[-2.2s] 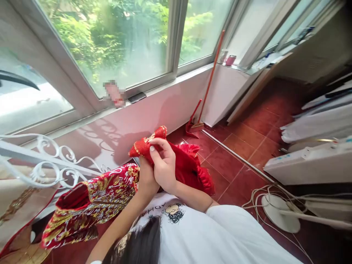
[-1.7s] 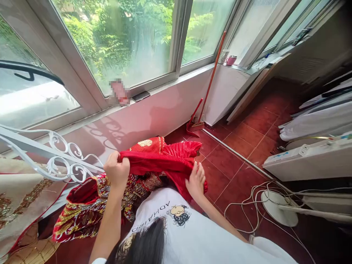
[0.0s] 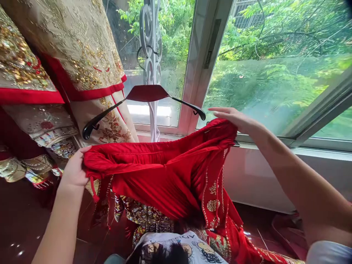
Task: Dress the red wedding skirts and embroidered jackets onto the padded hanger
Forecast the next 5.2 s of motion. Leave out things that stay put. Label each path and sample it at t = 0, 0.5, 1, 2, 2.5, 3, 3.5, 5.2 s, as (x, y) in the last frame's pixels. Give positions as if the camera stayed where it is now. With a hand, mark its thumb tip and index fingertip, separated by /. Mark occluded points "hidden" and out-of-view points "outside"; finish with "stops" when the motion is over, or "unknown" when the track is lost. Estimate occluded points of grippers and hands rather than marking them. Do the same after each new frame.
red embroidered wedding skirt: (176, 180) (166, 182) (153, 180) (165, 178) (169, 175) (164, 173) (158, 171) (134, 174)
dark red and black hanger: (147, 93) (154, 95) (154, 94) (147, 94) (145, 92) (145, 94) (146, 93) (142, 96)
right hand: (212, 115)/(207, 109) (207, 117)/(202, 112) (206, 119)/(200, 112) (204, 115)/(202, 106) (216, 118)/(217, 121) unknown

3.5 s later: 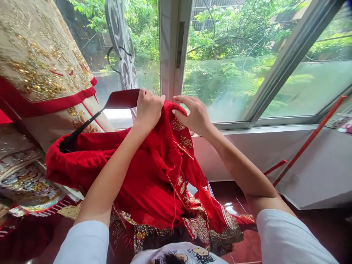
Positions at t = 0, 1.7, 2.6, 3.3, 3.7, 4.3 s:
red embroidered wedding skirt: (154, 180) (132, 193) (151, 185) (145, 177) (145, 170) (144, 162)
left hand: (160, 102)/(167, 102) outside (104, 115)/(99, 124) (127, 182)/(117, 172) (122, 186)/(127, 173) (144, 185)/(141, 182)
right hand: (173, 111)/(168, 101) (117, 113)/(132, 107) (163, 113)/(161, 113) (171, 159)/(173, 162) (151, 166)/(153, 171) (153, 167)/(155, 172)

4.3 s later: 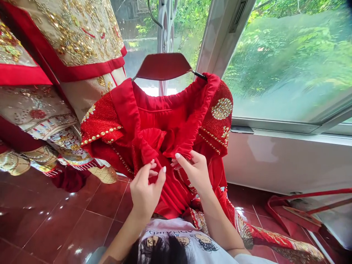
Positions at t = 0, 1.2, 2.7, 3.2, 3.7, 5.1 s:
red embroidered wedding skirt: (165, 147) (164, 143) (176, 150) (180, 154) (179, 162) (195, 174)
left hand: (162, 170)/(159, 166) (175, 175)/(174, 162) unknown
right hand: (175, 154)/(175, 159) (175, 161)/(174, 164) (176, 176)/(176, 179) (179, 179)/(177, 181) (183, 173)/(184, 176) (230, 116)/(223, 117)

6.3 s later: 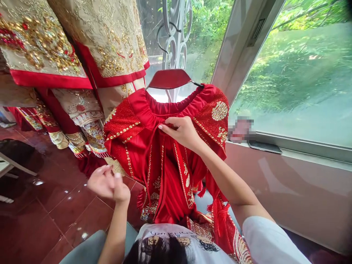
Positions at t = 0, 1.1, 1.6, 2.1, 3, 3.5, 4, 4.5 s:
red embroidered wedding skirt: (168, 158) (125, 147) (155, 151) (144, 155) (144, 159) (141, 152) (143, 152) (147, 151)
right hand: (158, 125)/(166, 131) (138, 117)/(150, 125) (133, 118)/(144, 125) (138, 121)/(139, 126) (157, 130)/(152, 132) (188, 122)/(188, 126) (173, 133)/(174, 139) (168, 134)/(159, 138)

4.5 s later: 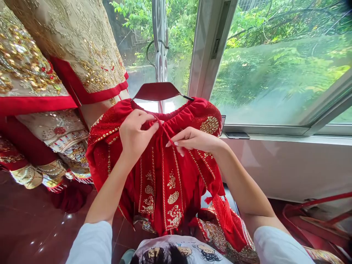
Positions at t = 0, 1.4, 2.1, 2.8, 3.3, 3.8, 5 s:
red embroidered wedding skirt: (159, 165) (159, 163) (160, 164) (157, 161) (158, 160) (159, 156) (164, 155)
left hand: (156, 120)/(155, 121) (142, 136)/(143, 137) (141, 131)/(144, 125) (142, 132)/(144, 124) (146, 131)/(145, 127) (146, 143)/(139, 130) (152, 172)/(150, 166)
right hand: (176, 143)/(168, 148) (173, 129)/(172, 132) (172, 133)/(172, 133) (184, 126)/(183, 122) (192, 118)/(192, 120) (191, 127)/(194, 121) (162, 170)/(164, 165)

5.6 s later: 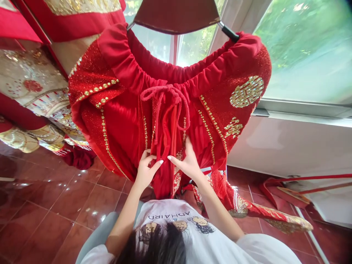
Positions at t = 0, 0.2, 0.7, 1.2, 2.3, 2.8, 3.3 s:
red embroidered wedding skirt: (168, 125) (168, 127) (167, 126) (165, 126) (162, 134) (166, 142) (170, 142)
left hand: (162, 160)/(161, 161) (159, 164)/(159, 164) (159, 163)/(160, 163) (160, 161)/(161, 163) (163, 154)/(165, 159) (77, 76)/(69, 53) (112, 74)/(93, 53)
right hand: (171, 155)/(178, 140) (172, 161)/(175, 160) (159, 164)/(162, 169) (161, 151)/(161, 160) (163, 95)/(159, 110) (257, 56)/(254, 40) (269, 30)/(239, 52)

